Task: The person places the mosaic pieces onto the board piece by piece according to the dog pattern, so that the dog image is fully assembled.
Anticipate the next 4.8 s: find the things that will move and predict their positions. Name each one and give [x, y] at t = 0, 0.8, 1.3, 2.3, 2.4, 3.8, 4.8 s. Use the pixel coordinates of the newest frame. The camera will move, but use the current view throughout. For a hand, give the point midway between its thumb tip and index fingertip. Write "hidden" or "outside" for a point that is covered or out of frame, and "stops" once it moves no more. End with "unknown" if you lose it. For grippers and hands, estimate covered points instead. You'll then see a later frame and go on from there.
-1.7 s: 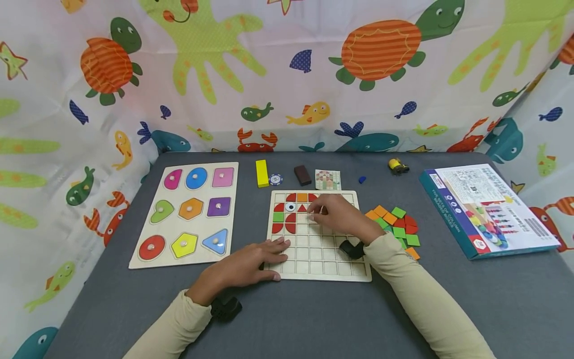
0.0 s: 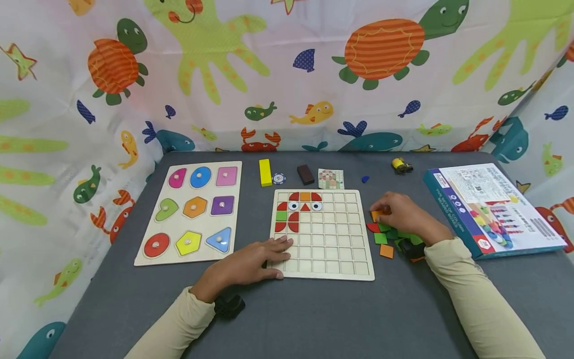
orange square tile: [376, 215] [346, 216] [314, 220] [305, 228] stops
red quarter-circle tile: [373, 227] hidden hidden hidden hidden [372, 226] [348, 213]
right hand: [374, 215] [347, 211] [316, 215] [315, 216] [321, 212] [371, 226] [347, 212]

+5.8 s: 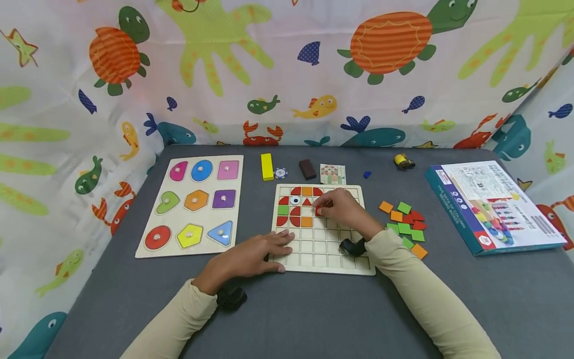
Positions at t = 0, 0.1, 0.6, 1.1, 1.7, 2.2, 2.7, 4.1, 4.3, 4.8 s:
red quarter-circle tile: [419, 225] [419, 225] [419, 225] [419, 225] [419, 225] [419, 225] [416, 227] [338, 225] [329, 226] [318, 223]
right hand: [319, 207] [317, 208] [319, 210] [355, 201] [402, 211] [418, 221] [415, 225] [341, 220] [331, 221] [319, 219]

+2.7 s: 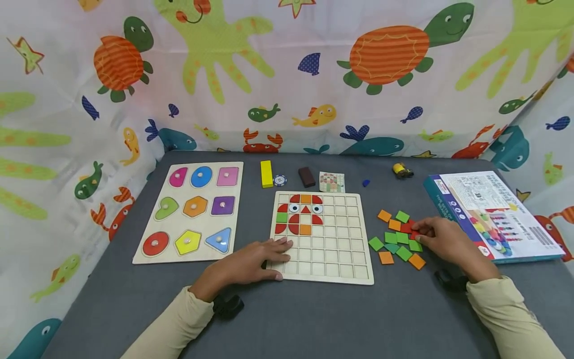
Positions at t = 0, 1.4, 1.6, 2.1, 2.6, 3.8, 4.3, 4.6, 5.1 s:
red quarter-circle tile: [414, 235] [336, 232] [328, 233] [317, 230] stops
right hand: [413, 234] [340, 228] [330, 228] [318, 226] [316, 225] [398, 221] [393, 229] [386, 234] [384, 235]

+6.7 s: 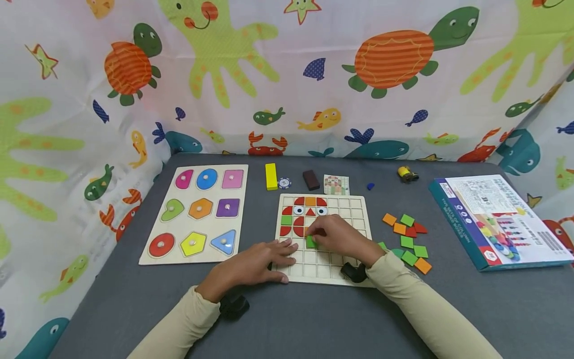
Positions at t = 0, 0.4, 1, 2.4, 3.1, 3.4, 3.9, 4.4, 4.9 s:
green square tile: [382, 246] [382, 246] hidden [378, 239] [342, 242] [321, 253] [308, 255] stops
right hand: [310, 237] [309, 239] [339, 233] [378, 237] [342, 239] [323, 249] [309, 250] [311, 247] [353, 244]

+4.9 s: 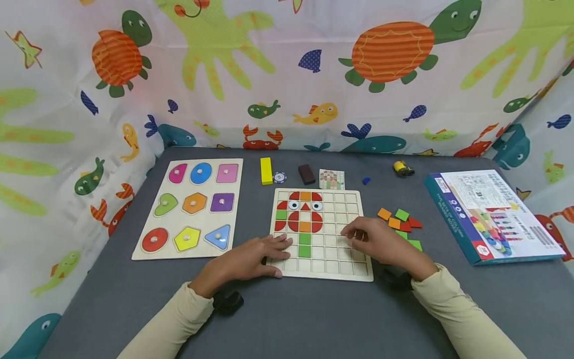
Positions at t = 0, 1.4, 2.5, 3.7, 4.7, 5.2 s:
green square tile: hidden [404, 253] [361, 247] [305, 264] stops
right hand: [348, 239] [404, 251] [360, 243] [302, 258] [326, 257] [366, 253]

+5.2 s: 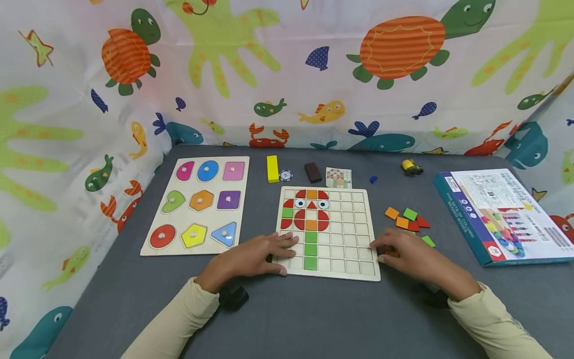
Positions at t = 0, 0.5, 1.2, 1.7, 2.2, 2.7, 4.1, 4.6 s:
orange square tile: hidden [390, 257] [388, 254] [371, 239] [335, 238] [323, 237] stops
right hand: [373, 252] [383, 251] [385, 251] [371, 237] [334, 234] [322, 234] [387, 235] [422, 247]

